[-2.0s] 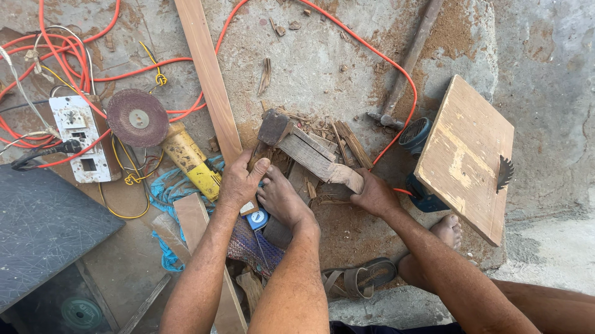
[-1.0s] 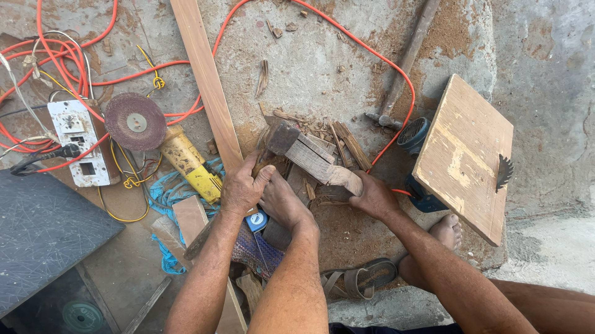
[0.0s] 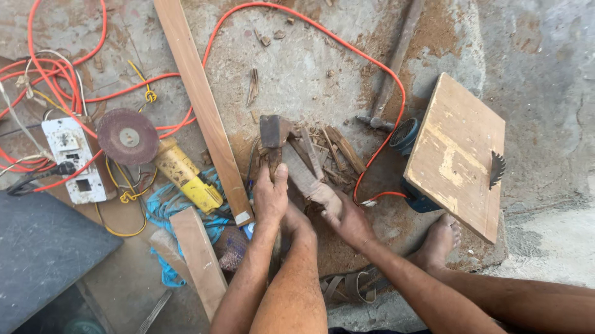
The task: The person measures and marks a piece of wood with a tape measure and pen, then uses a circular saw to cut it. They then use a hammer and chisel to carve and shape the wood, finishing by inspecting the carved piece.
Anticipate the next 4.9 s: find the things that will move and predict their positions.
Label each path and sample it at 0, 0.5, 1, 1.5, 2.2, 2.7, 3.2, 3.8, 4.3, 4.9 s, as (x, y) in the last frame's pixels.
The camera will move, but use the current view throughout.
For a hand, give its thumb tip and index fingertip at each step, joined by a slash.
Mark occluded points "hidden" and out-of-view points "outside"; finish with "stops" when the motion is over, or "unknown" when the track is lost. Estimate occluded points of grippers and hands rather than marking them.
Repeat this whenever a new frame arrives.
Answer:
wooden-handled adze hammer: (273, 172) (248, 174) (222, 150) stops
carved curved wood piece: (311, 184) (313, 174) (318, 178) (322, 184) (299, 188) (305, 206) (319, 211) (295, 196) stops
narrow dark wood offcut: (311, 153) (311, 153) (316, 137) (348, 151) (357, 153) stops
left hand: (284, 161)/(279, 162) (261, 145)/(255, 138) (264, 132)/(266, 132) (289, 173)/(281, 148) (257, 179)/(248, 157) (280, 221)/(269, 187) (304, 233)/(293, 197) (272, 207)/(260, 179) (262, 208)/(250, 181) (265, 199)/(260, 169)
right hand: (323, 211)/(339, 183) (329, 181)/(341, 161) (303, 138)/(309, 139) (346, 166)/(359, 141) (338, 216)/(343, 188) (337, 231)/(336, 208) (334, 228)/(333, 206) (326, 217)/(326, 193) (327, 223)/(327, 196) (320, 200)/(311, 183)

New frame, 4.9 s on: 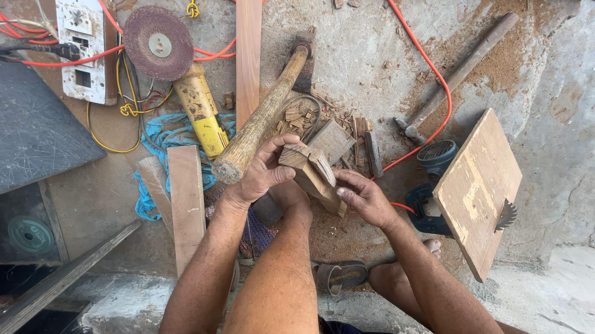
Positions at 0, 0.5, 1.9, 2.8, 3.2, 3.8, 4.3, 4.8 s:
carved curved wood piece: (314, 176) (302, 168) (311, 176) (454, 199) (487, 211) (490, 221) (461, 200) (433, 213)
circular saw with plywood table: (474, 193) (474, 193) (474, 193) (474, 193) (474, 193) (474, 193) (506, 180) (503, 190)
left hand: (293, 173)/(296, 139) (275, 168)/(270, 137) (281, 162)/(279, 137) (463, 192)/(468, 156) (503, 200)/(509, 165) (536, 192)/(532, 173) (494, 173)/(497, 167) (452, 187)/(457, 180)
right hand: (339, 192)/(333, 172) (348, 205)/(355, 195) (321, 216)/(334, 193) (408, 257)/(408, 245) (405, 262)/(409, 250) (436, 213)/(428, 203) (484, 199)/(480, 192) (494, 215)/(491, 208)

